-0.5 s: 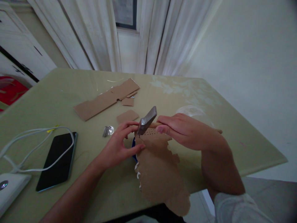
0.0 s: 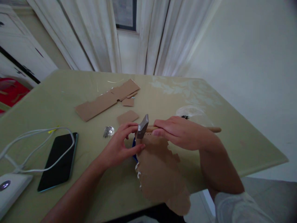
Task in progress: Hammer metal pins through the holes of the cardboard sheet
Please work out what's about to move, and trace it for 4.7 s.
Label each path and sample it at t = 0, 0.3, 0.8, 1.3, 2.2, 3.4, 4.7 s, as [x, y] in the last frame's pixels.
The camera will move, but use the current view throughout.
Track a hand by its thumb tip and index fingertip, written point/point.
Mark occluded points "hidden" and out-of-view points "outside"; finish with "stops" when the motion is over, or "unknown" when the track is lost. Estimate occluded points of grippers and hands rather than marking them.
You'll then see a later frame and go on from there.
hammer with wooden handle: [144, 128] [144, 126] [143, 126] [144, 126] [145, 126] [149, 123] [148, 123]
small metal pin: hidden hidden hidden hidden hidden [111, 128] [132, 128]
left hand: [142, 144]/[143, 131] [143, 144]/[143, 131] [142, 143]/[142, 131] [142, 143]/[143, 130] [142, 143]/[142, 128] [110, 128]/[107, 128] [130, 128]/[128, 127]
right hand: [152, 133]/[159, 137] [152, 131]/[160, 135] [151, 131]/[158, 135] [151, 131]/[157, 135] [152, 131]/[159, 134] [158, 127]/[165, 132] [158, 127]/[164, 132]

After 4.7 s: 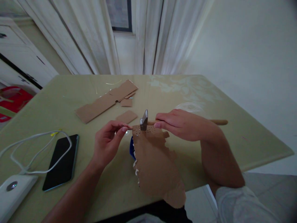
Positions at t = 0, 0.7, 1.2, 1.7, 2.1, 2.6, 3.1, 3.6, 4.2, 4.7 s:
small metal pin: [129, 128] [121, 126] [137, 133] [139, 133] stops
left hand: [127, 127]/[126, 127] [119, 122]/[119, 117] [135, 131]/[135, 131] [136, 132]/[136, 131] [136, 133]/[137, 131] [137, 134]/[139, 132] [137, 133]/[138, 131] [137, 133]/[138, 132] [137, 133]/[139, 133] [138, 134]/[141, 133]

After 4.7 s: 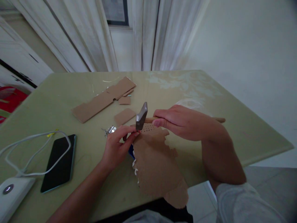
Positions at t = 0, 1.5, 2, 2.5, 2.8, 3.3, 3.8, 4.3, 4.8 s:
hammer with wooden handle: [142, 118] [142, 120] [144, 111] [140, 119] [140, 119] [141, 116] [141, 115] [140, 120] [140, 120]

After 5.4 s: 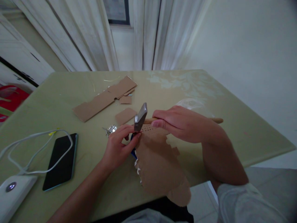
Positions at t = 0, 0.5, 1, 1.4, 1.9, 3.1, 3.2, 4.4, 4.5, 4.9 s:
hammer with wooden handle: [141, 119] [144, 117] [141, 122] [140, 123] [139, 125] [159, 104] [159, 105] [158, 113] stops
left hand: [138, 134]/[141, 133] [142, 139]/[141, 129] [142, 138]/[140, 129] [142, 139]/[140, 129] [141, 138]/[139, 129] [143, 135]/[136, 116] [142, 134]/[136, 116] [119, 117]/[121, 114] [111, 114]/[111, 112] [117, 131]/[116, 133]
right hand: [150, 123]/[159, 128] [151, 122]/[159, 128] [150, 126]/[158, 130] [150, 126]/[157, 130] [149, 127]/[157, 130] [162, 110]/[163, 114] [163, 110]/[165, 114] [162, 118]/[164, 118] stops

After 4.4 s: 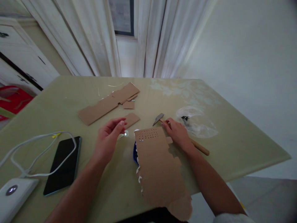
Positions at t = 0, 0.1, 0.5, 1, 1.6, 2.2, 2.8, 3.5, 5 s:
small metal pin: hidden hidden hidden hidden [133, 128] [145, 136] stops
left hand: [124, 122]/[125, 119] [116, 119]/[115, 116] [119, 136]/[118, 138] [123, 136]/[121, 139] [129, 127]/[129, 126] [141, 136]/[143, 136] stops

